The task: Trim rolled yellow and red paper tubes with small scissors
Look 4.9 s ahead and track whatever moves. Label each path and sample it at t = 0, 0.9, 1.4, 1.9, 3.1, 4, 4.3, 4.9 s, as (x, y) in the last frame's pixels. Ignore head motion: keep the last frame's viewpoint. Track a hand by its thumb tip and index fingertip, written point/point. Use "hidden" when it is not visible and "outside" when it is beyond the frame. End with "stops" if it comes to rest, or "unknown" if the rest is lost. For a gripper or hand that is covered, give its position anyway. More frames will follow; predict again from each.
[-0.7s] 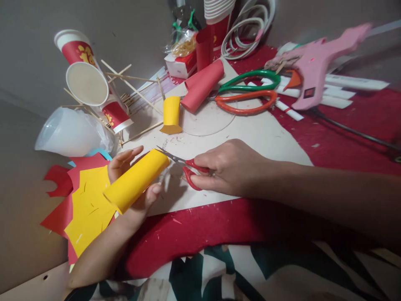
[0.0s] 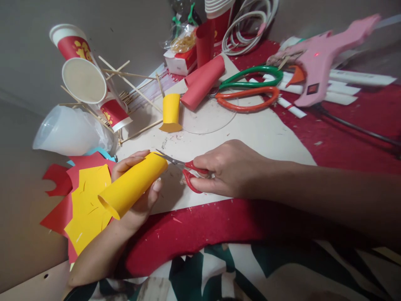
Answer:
long yellow paper tube: (132, 185) (127, 187) (131, 193) (131, 193) (135, 192) (135, 192) (135, 190) (126, 185)
left hand: (163, 181)/(143, 161) (162, 180)/(136, 162) (169, 186)/(142, 166) (168, 186)/(142, 166) (170, 184)/(147, 165) (169, 187)/(149, 166) (171, 188)/(147, 164) (165, 179)/(137, 159)

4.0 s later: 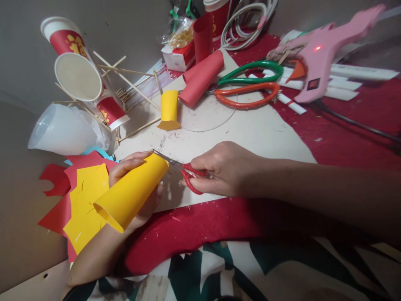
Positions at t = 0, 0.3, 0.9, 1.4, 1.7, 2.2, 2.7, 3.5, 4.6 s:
long yellow paper tube: (132, 191) (132, 190) (123, 185) (132, 190) (132, 189) (131, 189) (131, 188) (134, 189) (133, 182)
left hand: (167, 186)/(145, 165) (168, 187)/(144, 163) (162, 178)/(133, 158) (168, 182)/(143, 164) (162, 181)/(142, 162) (164, 182)/(142, 163) (165, 181)/(141, 162) (166, 185)/(145, 163) (163, 178)/(145, 156)

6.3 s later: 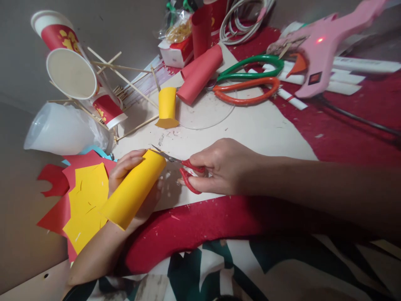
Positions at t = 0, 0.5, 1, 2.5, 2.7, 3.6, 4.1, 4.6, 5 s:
right hand: (186, 178)/(206, 179) (186, 176)/(207, 179) (186, 173)/(206, 179) (187, 174)/(209, 176) (187, 174)/(209, 176) (190, 173)/(211, 177) (191, 173)/(214, 176) (189, 175)/(211, 179) (184, 183)/(216, 183)

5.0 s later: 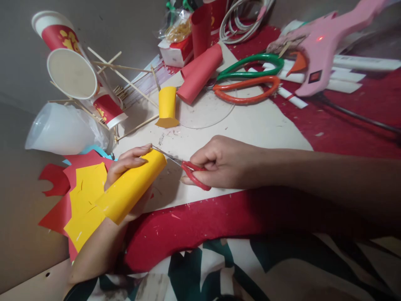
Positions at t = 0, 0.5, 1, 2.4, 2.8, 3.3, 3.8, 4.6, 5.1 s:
long yellow paper tube: (132, 186) (133, 185) (134, 185) (134, 185) (134, 185) (135, 184) (136, 184) (135, 186) (146, 180)
left hand: (158, 183)/(143, 162) (160, 186)/(144, 162) (160, 185)/(145, 162) (161, 183)/(145, 162) (160, 183)/(145, 161) (160, 181)/(145, 161) (160, 181)/(146, 161) (159, 184)/(146, 162) (161, 194)/(151, 166)

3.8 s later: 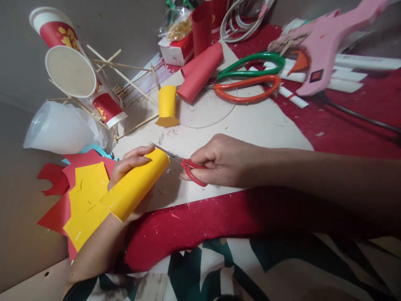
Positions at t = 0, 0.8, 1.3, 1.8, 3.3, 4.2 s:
long yellow paper tube: (135, 184) (135, 186) (146, 180) (142, 157) (156, 157) (153, 162)
small red-handled scissors: (183, 162) (184, 164) hidden hidden (185, 152) (182, 157)
left hand: (160, 181)/(146, 161) (159, 183)/(145, 162) (161, 193)/(151, 166) (157, 173)/(153, 154) (175, 175)/(166, 161) (165, 179)/(163, 159)

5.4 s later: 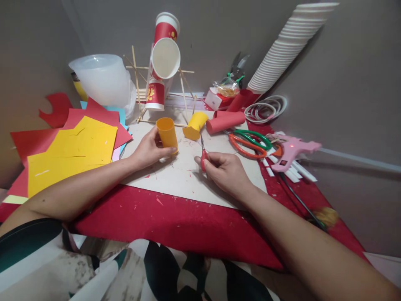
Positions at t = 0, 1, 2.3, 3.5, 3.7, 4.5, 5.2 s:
long yellow paper tube: (167, 136) (155, 149) (156, 160) (156, 159) (157, 158) (156, 158) (156, 154)
small red-handled scissors: (203, 154) (194, 161) (190, 164) (191, 164) (191, 163) (191, 164) (195, 162)
left hand: (177, 150)/(172, 135) (180, 156)/(169, 133) (183, 163)/(175, 140) (185, 163)/(176, 141) (185, 162)/(176, 141) (183, 163)/(176, 140) (184, 160)/(174, 136)
right hand: (195, 158)/(207, 173) (190, 171)/(206, 179) (188, 173)/(198, 183) (189, 173)/(200, 183) (189, 173)/(198, 183) (190, 173)/(201, 184) (189, 173)/(206, 183)

